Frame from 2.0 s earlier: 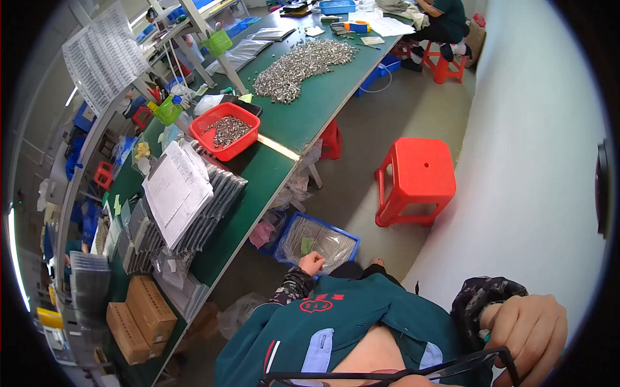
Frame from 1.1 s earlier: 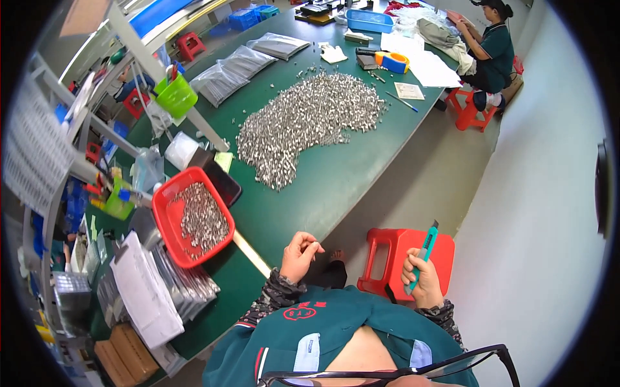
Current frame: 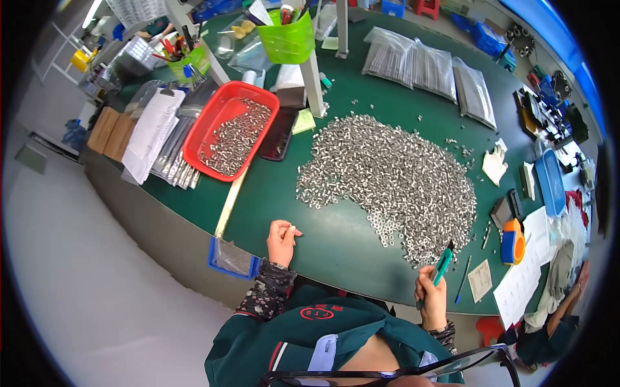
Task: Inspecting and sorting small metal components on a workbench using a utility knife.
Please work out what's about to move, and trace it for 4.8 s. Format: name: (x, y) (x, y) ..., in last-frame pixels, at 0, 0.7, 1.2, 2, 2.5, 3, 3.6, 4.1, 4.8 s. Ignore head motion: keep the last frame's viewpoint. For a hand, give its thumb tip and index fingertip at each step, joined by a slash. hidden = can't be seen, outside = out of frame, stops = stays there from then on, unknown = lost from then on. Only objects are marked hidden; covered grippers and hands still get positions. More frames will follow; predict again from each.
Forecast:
teal utility knife: (439, 274) (400, 276) (376, 332) (403, 321) (433, 273) (418, 330) (378, 307) (373, 309) outside
left hand: (293, 228)/(291, 226) (296, 236)/(295, 233) (283, 260)/(284, 252) (275, 299)/(272, 299) (297, 270)/(294, 269) (276, 272)/(276, 273) (300, 280)/(300, 276) (297, 269)/(299, 263) (304, 216)/(306, 213)
right hand: (421, 277)/(421, 274) (386, 283)/(383, 278) (359, 337)/(359, 330) (384, 322)/(385, 318) (412, 280)/(413, 277) (401, 325)/(403, 321) (376, 311)/(379, 307) (371, 316)/(376, 314) outside

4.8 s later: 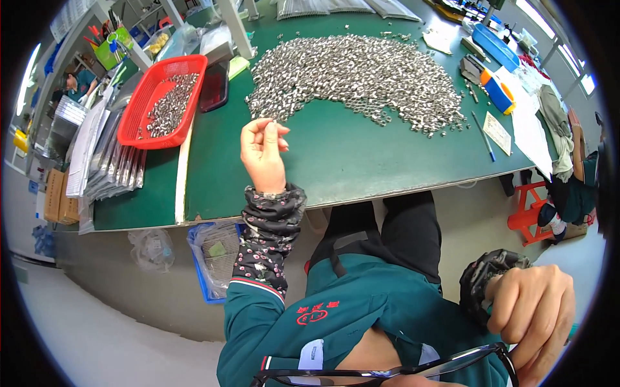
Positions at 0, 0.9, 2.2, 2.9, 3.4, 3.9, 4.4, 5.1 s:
teal utility knife: hidden (551, 259) (343, 137) (341, 139) (341, 137) (340, 137) (343, 134) (345, 117)
small metal ring: hidden hidden (299, 126) (300, 132) (300, 133) (299, 134) (302, 137) (309, 140)
left hand: (273, 124)/(274, 121) (268, 129)/(266, 124) (294, 125)/(296, 122) (294, 129)/(299, 129) (294, 128)/(299, 130) (294, 128)/(299, 133) (296, 129)/(301, 137) (304, 132)/(308, 141)
right hand: (526, 383)/(523, 386) (571, 288)/(569, 286) (354, 145)/(346, 135) (352, 148)/(348, 137) (353, 147)/(349, 131) (353, 148)/(352, 128) (359, 144)/(355, 122) (369, 111)/(360, 102)

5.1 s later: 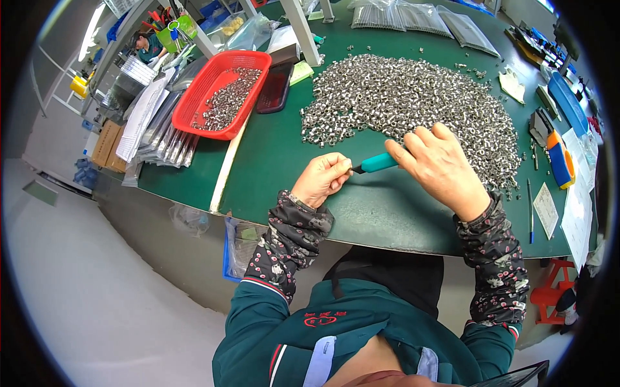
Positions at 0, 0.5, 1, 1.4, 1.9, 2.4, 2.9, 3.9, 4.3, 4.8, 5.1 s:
teal utility knife: (386, 161) (376, 157) (388, 154) (387, 175) (384, 179) (384, 177) (397, 190) (399, 189) (393, 182) (392, 182) (418, 166)
small metal ring: (350, 169) (349, 171) (349, 166) (346, 157) (345, 162) (346, 163) (342, 156) (347, 158) (350, 161) (352, 165) (353, 166)
left hand: (347, 161)/(348, 170) (350, 163)/(347, 172) (347, 162)/(348, 167) (340, 159)/(343, 156) (341, 161)/(344, 158) (340, 161)/(345, 160) (333, 152)/(342, 157) (343, 160)/(344, 156) (348, 165)/(347, 156) (352, 169)/(352, 161) (352, 169)/(351, 162)
right hand: (412, 159)/(405, 149) (406, 155)/(396, 141) (417, 161)/(408, 144) (397, 186)/(397, 172) (393, 188)/(391, 181) (395, 189)/(394, 173) (410, 195)/(410, 175) (409, 201)/(412, 185) (403, 195)/(404, 179) (402, 195)/(404, 180) unknown

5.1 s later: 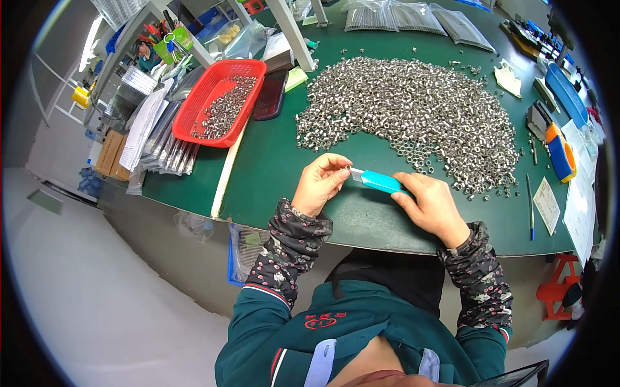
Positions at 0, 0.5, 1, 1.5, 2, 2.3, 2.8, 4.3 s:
teal utility knife: (412, 166) (452, 137) (452, 136) (440, 143) (400, 168) (386, 177) stops
small metal ring: hidden hidden hidden hidden (338, 153) (345, 157) (349, 162) (349, 167)
left hand: (347, 171)/(346, 165) (369, 168)/(371, 170) (419, 180)/(423, 170) (365, 145)/(365, 142) (335, 155)/(336, 148) (340, 159)/(342, 151) (344, 162)/(347, 158) (346, 161)/(349, 164)

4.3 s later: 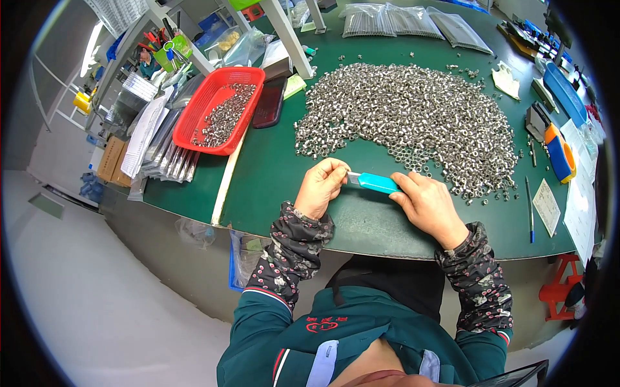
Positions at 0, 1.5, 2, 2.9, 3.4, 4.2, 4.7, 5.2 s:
teal utility knife: (384, 184) (384, 185) (386, 181) (376, 171) (394, 172) (385, 187) stops
left hand: (343, 168)/(347, 171) (342, 169)/(345, 181) (343, 173)/(345, 186) (349, 176)/(348, 191) (345, 171)/(349, 174) stops
right hand: (395, 197)/(398, 181) (397, 197)/(400, 179) (402, 190)/(405, 173) (407, 168)/(400, 157) (411, 182)/(413, 165) (396, 197)/(398, 189) (396, 196)/(402, 185) (398, 196)/(404, 180)

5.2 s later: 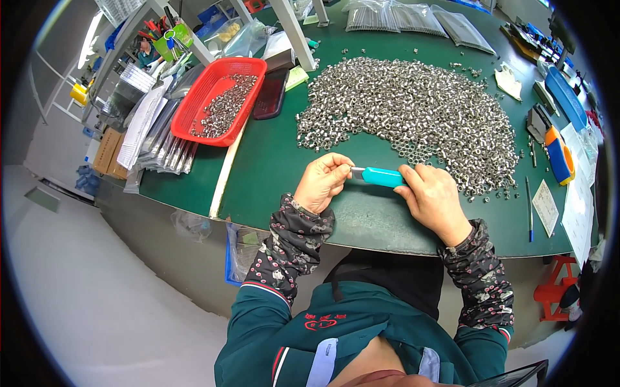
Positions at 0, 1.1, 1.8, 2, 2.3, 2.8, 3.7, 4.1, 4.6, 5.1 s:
teal utility knife: (389, 178) (393, 184) (397, 172) (393, 178) (388, 181) (384, 151) (386, 156) (396, 158) (388, 172) (387, 172)
right hand: (401, 191)/(407, 175) (399, 196)/(410, 183) (403, 183)/(411, 174) (400, 189)/(408, 179) (397, 192)/(405, 183) (376, 168)/(385, 163) (380, 176)/(382, 170) (395, 172)/(401, 165) (397, 183)/(401, 179) (397, 184)/(402, 178)

